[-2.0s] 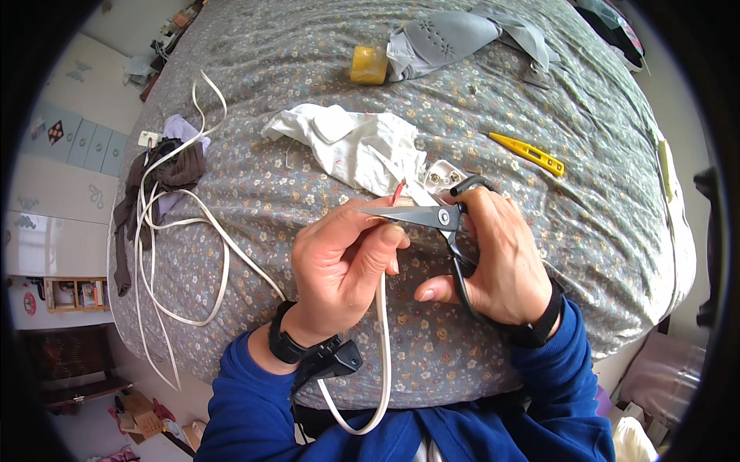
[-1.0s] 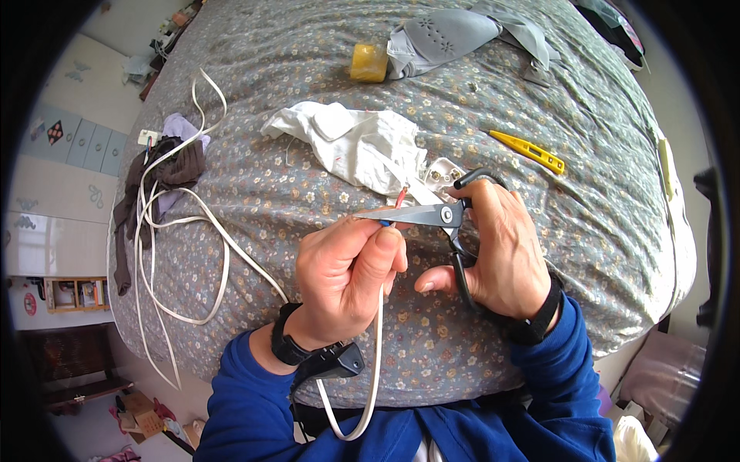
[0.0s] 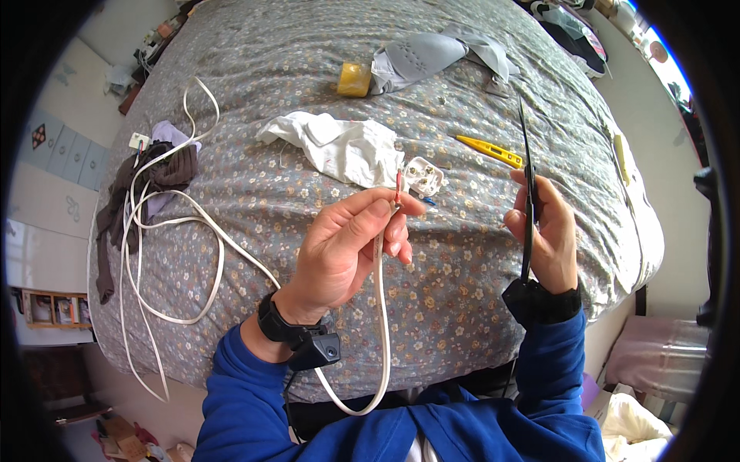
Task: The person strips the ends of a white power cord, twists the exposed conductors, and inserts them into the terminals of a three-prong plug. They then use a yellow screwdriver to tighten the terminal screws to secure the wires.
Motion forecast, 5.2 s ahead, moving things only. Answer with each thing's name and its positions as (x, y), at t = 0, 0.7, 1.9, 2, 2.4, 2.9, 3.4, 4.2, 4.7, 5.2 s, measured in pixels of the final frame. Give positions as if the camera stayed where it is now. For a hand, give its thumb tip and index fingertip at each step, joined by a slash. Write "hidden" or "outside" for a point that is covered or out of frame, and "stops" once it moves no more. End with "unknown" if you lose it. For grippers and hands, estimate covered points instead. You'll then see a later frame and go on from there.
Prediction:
white power cord: (385, 329) (388, 324) (388, 319) (389, 319) (391, 322) (394, 321) (397, 322) (399, 328) (411, 318) (417, 299)
black-handled scissors: (531, 191) (422, 222) (417, 199) (447, 175) (421, 204) (420, 217) (424, 218) (529, 183) (530, 171) (526, 170)
left hand: (383, 214)/(420, 202) (349, 185)/(349, 171) (355, 191)/(354, 182) (355, 199)/(353, 190) (354, 192)/(350, 186) (361, 203)/(356, 199) (367, 210)/(358, 206) (358, 209)/(356, 190) (374, 193)/(383, 182) (369, 186)/(365, 174)
right hand: (498, 215)/(519, 194) (409, 268)/(443, 218) (405, 227)/(442, 202) (421, 205)/(461, 199) (400, 251)/(435, 210) (399, 273)/(433, 218) (407, 262)/(435, 209) (514, 197)/(539, 199) (538, 199)/(560, 184) (372, 187)/(356, 190)

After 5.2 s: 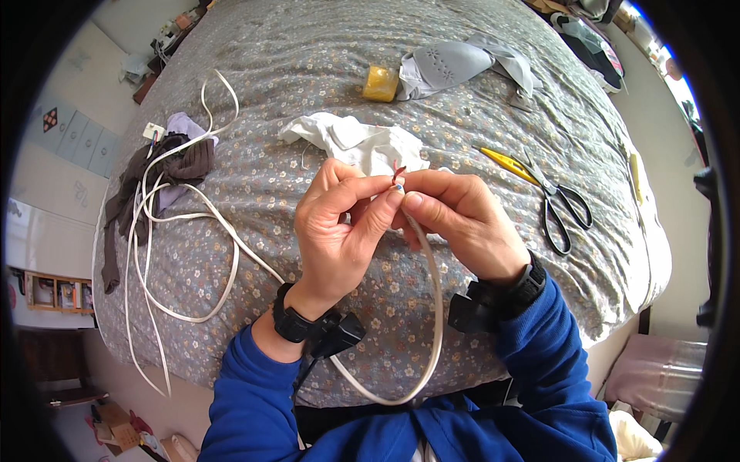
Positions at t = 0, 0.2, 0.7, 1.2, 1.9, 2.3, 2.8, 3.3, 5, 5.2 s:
white power cord: (439, 312) (449, 308) (452, 306) (456, 302) (449, 316) (442, 317) stops
left hand: (398, 195)/(395, 182) (368, 191)/(387, 169) (390, 197)/(394, 181) (374, 186)/(379, 182) (383, 189)/(388, 185) (415, 210)/(409, 202) (412, 210)/(412, 202) (411, 215)/(414, 199) (416, 223)/(413, 213) (414, 223)/(414, 213)
right hand: (402, 197)/(383, 198) (403, 203)/(383, 222) (407, 211)/(390, 239) (412, 216)/(395, 248) (437, 217)/(450, 220) (430, 226)/(449, 233) (428, 226)/(444, 229) stops

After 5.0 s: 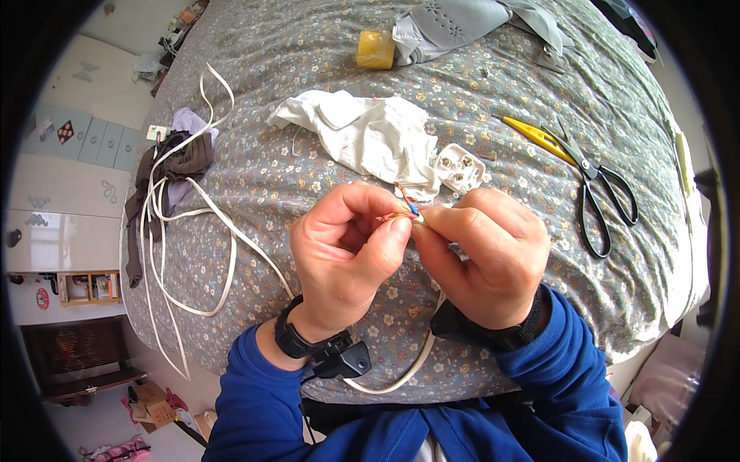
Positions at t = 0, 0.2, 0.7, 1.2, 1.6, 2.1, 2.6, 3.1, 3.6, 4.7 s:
white power cord: (428, 344) (428, 344) (435, 346) (445, 338) (451, 329) (445, 332) (450, 328) (449, 329) (456, 339) (457, 340)
left hand: (401, 225)/(397, 212) (399, 225)/(399, 212) (399, 215)/(391, 208) (380, 212)/(376, 203) (411, 243)/(386, 177) (387, 199)/(384, 214) (415, 236)/(391, 188) (405, 213)/(393, 214) (412, 247)/(417, 214) (408, 236)/(411, 226)
right hand: (422, 230)/(437, 231) (422, 230)/(434, 229) (415, 231)/(432, 236) (433, 210)/(448, 218) (420, 223)/(429, 238) (418, 232)/(429, 241) (440, 209)/(425, 230) (432, 203)/(423, 216) (430, 227)/(420, 245) (424, 239)/(429, 252)

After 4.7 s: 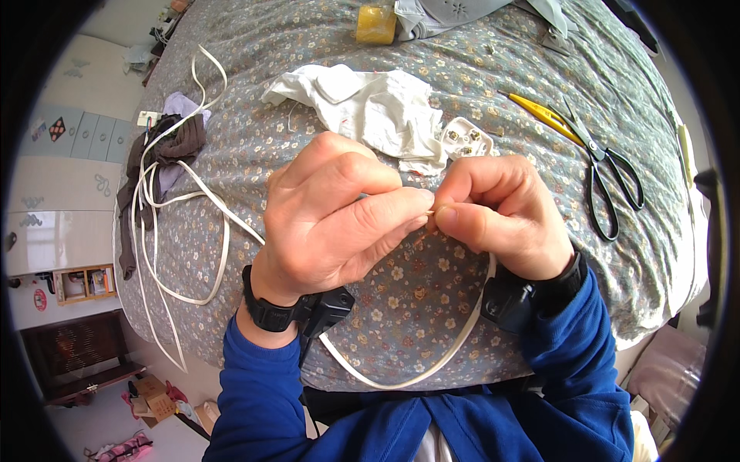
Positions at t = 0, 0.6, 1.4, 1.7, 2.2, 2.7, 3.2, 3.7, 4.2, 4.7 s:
white power cord: (471, 323) (473, 322) (463, 323) (450, 328) (472, 324) (456, 324) (468, 313) (471, 327) (464, 374) (502, 454)
black-handled scissors: (597, 152) (597, 152) (597, 152) (597, 152) (597, 152) (597, 152) (597, 152) (597, 152) (589, 157) (570, 390)
left hand: (416, 212)/(421, 199) (409, 193)/(397, 167) (409, 209)/(408, 196) (405, 211)/(402, 217) (421, 204)/(407, 172) (419, 200)/(405, 199) (383, 151)/(416, 122) (450, 176)/(472, 163) (487, 243)/(506, 247) (541, 382)/(554, 374)
right hand: (434, 214)/(440, 228) (442, 210)/(446, 223) (437, 211)/(446, 217) (442, 217)/(441, 216) (445, 206)/(444, 207) (442, 213)/(447, 204) (458, 165)/(454, 142) (552, 194)/(568, 166) (599, 193)/(618, 174) (523, 416)/(571, 374)

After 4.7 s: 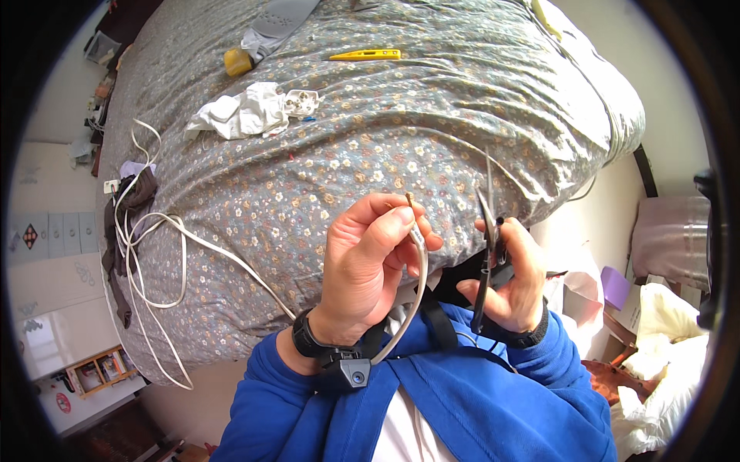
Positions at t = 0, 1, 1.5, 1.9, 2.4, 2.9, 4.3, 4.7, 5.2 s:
white power cord: (414, 307) (460, 325) (467, 327) (466, 324) (457, 325) (457, 327) (350, 163) stops
black-handled scissors: (493, 243) (483, 271) (483, 280) (482, 274) (480, 277) (489, 264) (496, 71) stops
left hand: (394, 213)/(407, 202) (471, 258)/(473, 251) (477, 273)/(480, 265) (476, 269)/(479, 259) (466, 270)/(466, 261) (462, 267)/(469, 258) (276, 124)/(267, 104) (289, 140)/(286, 122) (264, 116)/(273, 118)
right hand: (453, 285)/(482, 227) (467, 320)/(502, 270) (467, 331)/(499, 279) (466, 329)/(501, 275) (464, 341)/(501, 269) (481, 309)/(509, 277) (290, 104)/(297, 124) (296, 121)/(305, 136) (300, 122)/(306, 127)

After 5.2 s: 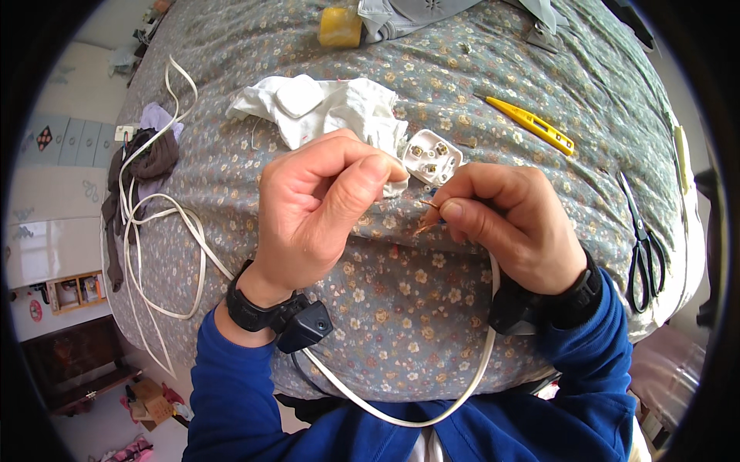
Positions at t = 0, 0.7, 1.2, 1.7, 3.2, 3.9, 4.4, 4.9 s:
white power cord: (489, 343) (483, 348) (474, 350) (488, 343) (487, 344) (489, 340) (479, 343) (506, 326)
left hand: (385, 177)/(396, 182) (390, 234)/(410, 213) (406, 216)/(399, 224) (409, 227)/(437, 206) (409, 218)/(421, 206) (418, 213)/(423, 192) (433, 199)/(421, 205) (394, 181)/(444, 111)
right hand: (438, 216)/(438, 218) (441, 237)/(431, 252) (443, 235)/(440, 224) (448, 230)/(443, 243) (448, 212)/(442, 218) (459, 200)/(450, 203) (469, 192)/(460, 191) (516, 165)/(506, 158)

